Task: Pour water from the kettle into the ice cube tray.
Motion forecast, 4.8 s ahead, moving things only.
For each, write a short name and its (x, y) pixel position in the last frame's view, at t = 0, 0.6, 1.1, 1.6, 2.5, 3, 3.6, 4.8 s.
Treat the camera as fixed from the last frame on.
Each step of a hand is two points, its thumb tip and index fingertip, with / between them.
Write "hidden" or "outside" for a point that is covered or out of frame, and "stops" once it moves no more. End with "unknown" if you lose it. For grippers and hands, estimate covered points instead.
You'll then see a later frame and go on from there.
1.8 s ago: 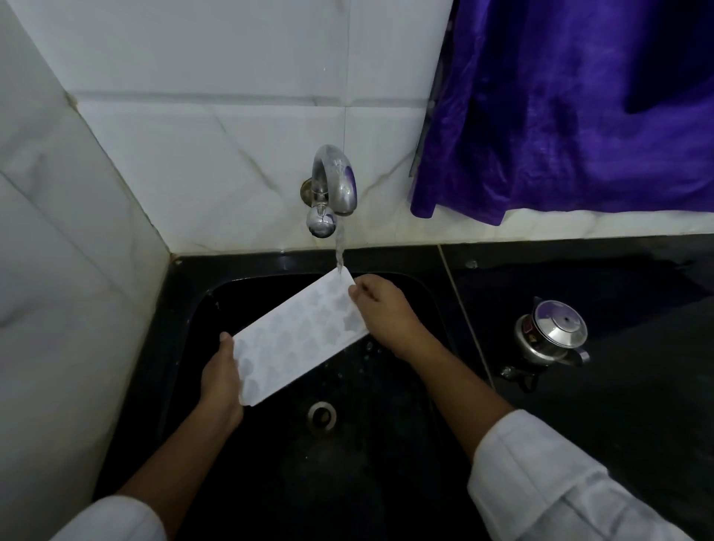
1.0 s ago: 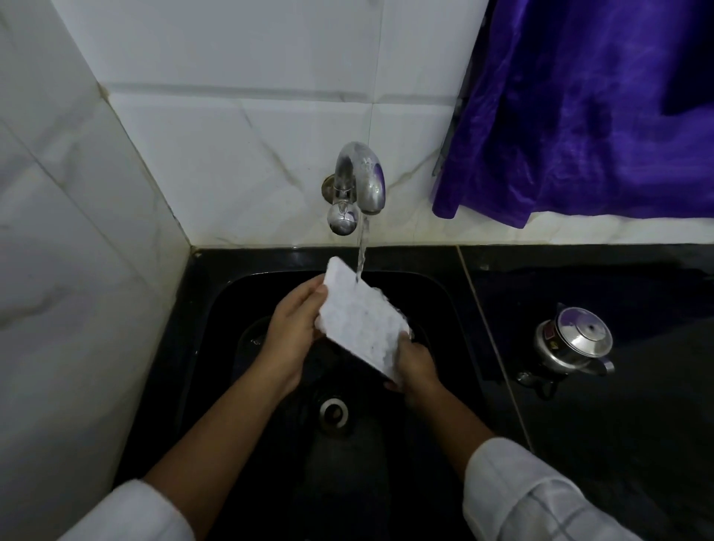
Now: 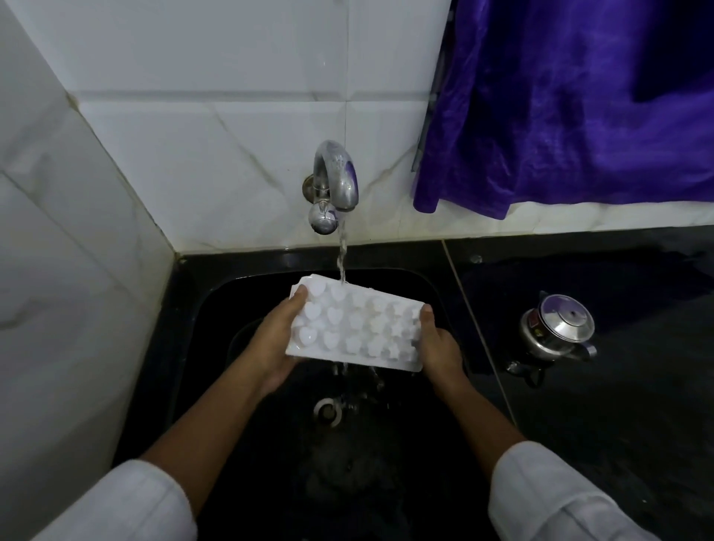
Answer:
white ice cube tray: (357, 325) (349, 310) (355, 332) (352, 330) (355, 324) (377, 296) (331, 335) (353, 360)
left hand: (307, 289)/(328, 301) (313, 281)/(337, 287) (336, 249)/(336, 269) (326, 258)/(339, 272) (334, 256)/(346, 281) (328, 325)/(348, 330) (300, 287)/(337, 289) (316, 296)/(356, 302)
right hand: (424, 306)/(407, 339) (328, 284)/(349, 267) (377, 263)/(357, 289) (391, 270)/(371, 291) (384, 263)/(378, 286) (410, 240)/(397, 265) (313, 316)/(336, 275) (329, 256)/(345, 250)

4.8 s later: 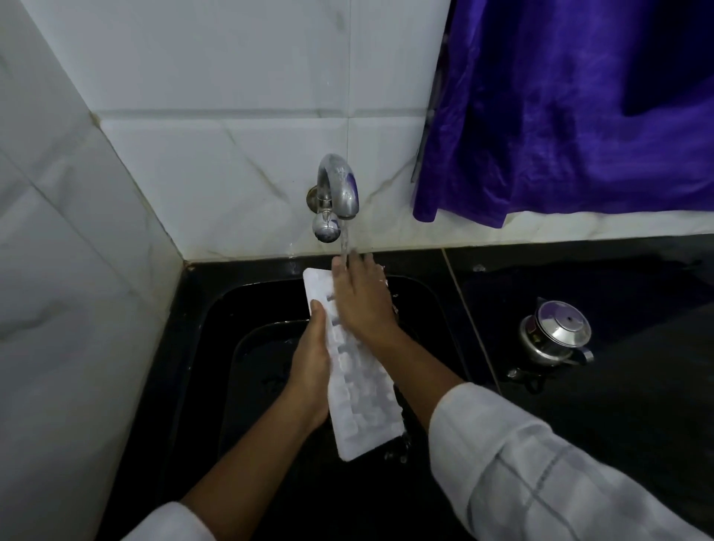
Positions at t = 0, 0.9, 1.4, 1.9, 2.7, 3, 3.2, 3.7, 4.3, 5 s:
white ice cube tray: (355, 363) (346, 332) (338, 330) (325, 327) (320, 330) (313, 344) (304, 347) (310, 337) (320, 338) (323, 341)
left hand: (319, 300)/(358, 306) (296, 288)/(344, 294) (278, 299)/(326, 291) (271, 301)/(305, 293) (257, 303)/(300, 294) (237, 322)/(280, 305) (222, 335)/(268, 325) (236, 350)/(260, 358) (271, 342)/(308, 330) (269, 349)/(301, 337)
right hand: (332, 262)/(348, 257) (315, 280)/(319, 287) (325, 281)/(348, 264) (297, 307)/(326, 285) (313, 276)/(339, 266) (351, 268)/(342, 291) (366, 298)/(351, 301) (363, 284)/(361, 304) (347, 299)/(368, 276) (338, 325)/(342, 329)

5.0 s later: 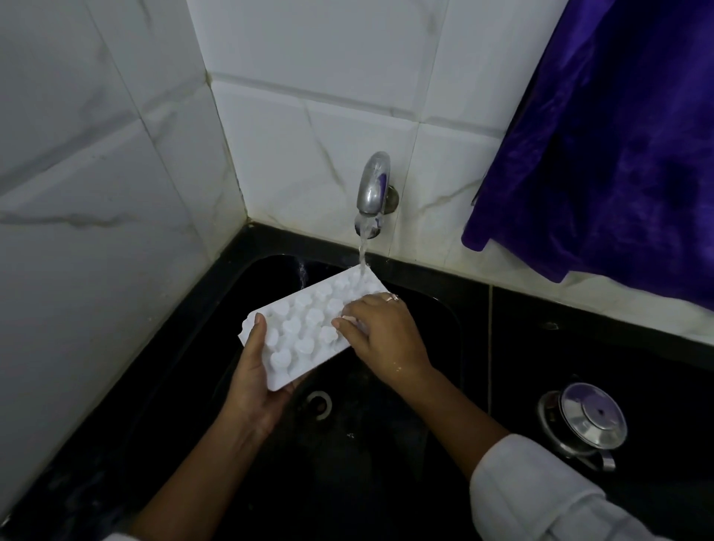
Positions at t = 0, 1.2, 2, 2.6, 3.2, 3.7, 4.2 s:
white ice cube tray: (318, 326) (340, 326) (320, 328) (366, 311) (373, 305) (314, 319) (343, 324)
left hand: (265, 313)/(302, 314) (277, 308)/(318, 315) (260, 312)/(304, 316) (301, 305)/(323, 317) (300, 272)/(327, 279) (253, 299)/(282, 302) (284, 307)/(308, 304)
right hand: (338, 317)/(344, 323) (305, 346)/(304, 343) (335, 315)/(334, 308) (412, 267)/(417, 261) (456, 289)/(419, 299) (376, 301)/(375, 287) (360, 221)/(361, 236)

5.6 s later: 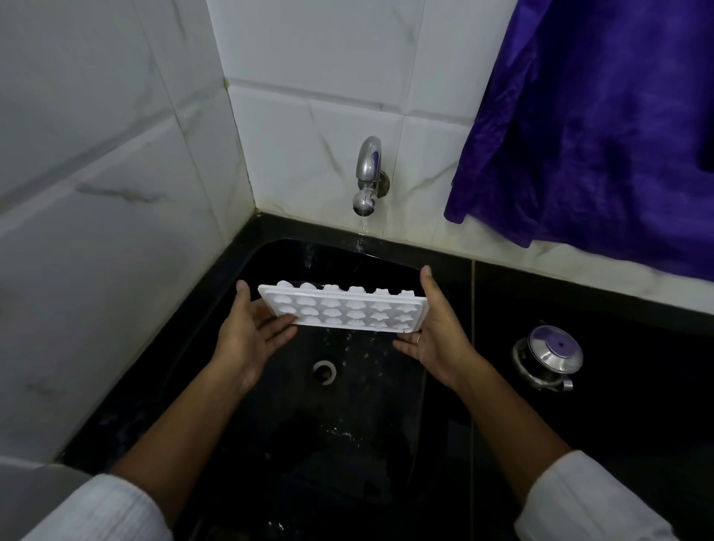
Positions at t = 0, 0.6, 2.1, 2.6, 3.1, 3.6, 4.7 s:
white ice cube tray: (344, 307) (347, 305) (345, 334) (343, 361) (350, 325) (351, 351) (346, 345)
left hand: (248, 283)/(283, 300) (249, 294)/(279, 288) (288, 345)/(288, 341) (293, 350)/(288, 355) (260, 311)/(284, 304) (277, 318)/(311, 330) (279, 307)/(307, 319)
right hand: (422, 272)/(392, 292) (430, 288)/(410, 287) (398, 347)/(405, 335) (397, 358)/(400, 356) (430, 319)/(415, 319) (429, 338)/(422, 325) (556, 379)/(543, 389)

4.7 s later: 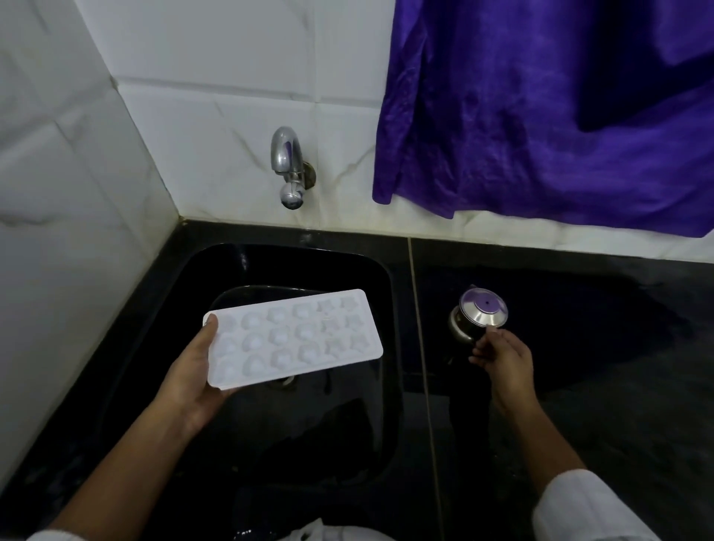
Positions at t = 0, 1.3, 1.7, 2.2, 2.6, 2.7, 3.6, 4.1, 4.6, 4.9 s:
white ice cube tray: (292, 338) (267, 354) (276, 352) (281, 349) (283, 346) (283, 346) (289, 349) (293, 353) stops
small steel kettle: (479, 317) (379, 286) (384, 286) (394, 279) (394, 257) (389, 262) (374, 279) (387, 267) (377, 266) (355, 288)
left hand: (213, 313)/(247, 320) (171, 336)/(217, 340) (183, 337)/(225, 339) (190, 334)/(232, 337) (191, 334)/(232, 335) (191, 333)/(233, 334) (196, 337)/(237, 339) (201, 340)/(243, 342) stops
right hand: (488, 331)/(479, 342) (397, 251)/(406, 275) (398, 251)/(405, 274) (410, 241)/(413, 265) (426, 228)/(433, 247) (417, 229)/(422, 245) (386, 236)/(401, 261) (403, 225)/(406, 245) (404, 231)/(409, 248) (369, 248)/(382, 273)

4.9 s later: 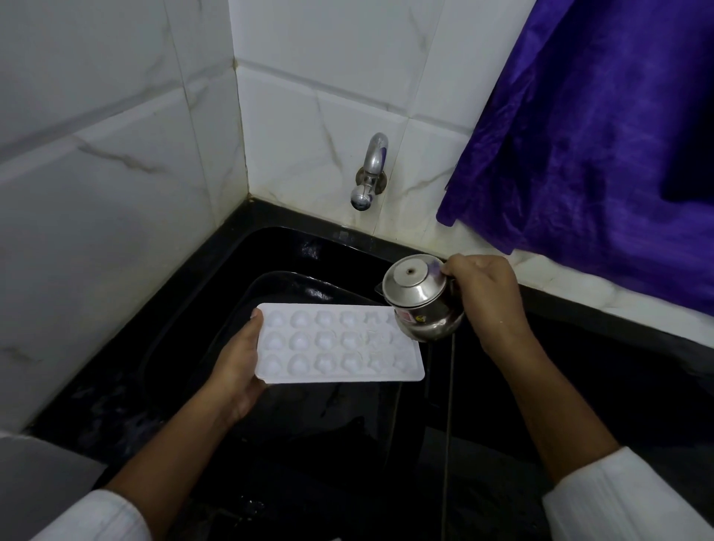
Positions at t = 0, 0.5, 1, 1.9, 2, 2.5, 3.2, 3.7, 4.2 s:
white ice cube tray: (338, 342) (340, 343) (346, 342) (353, 340) (353, 340) (353, 342) (361, 341) stops
small steel kettle: (422, 296) (428, 293) (442, 282) (410, 284) (409, 282) (419, 275) (400, 272) (396, 279) (411, 264)
left hand: (259, 307)/(292, 321) (263, 310)/(295, 322) (270, 308)/(301, 321) (275, 306)/(306, 319) (274, 307)/(305, 319) (274, 310)/(306, 320) (283, 308)/(313, 321) stops
right hand: (444, 262)/(454, 288) (449, 254)/(458, 284) (470, 246)/(472, 266) (428, 244)/(442, 274) (428, 241)/(442, 273) (438, 232)/(456, 265) (424, 235)/(438, 267) (411, 240)/(429, 273) (435, 222)/(440, 248)

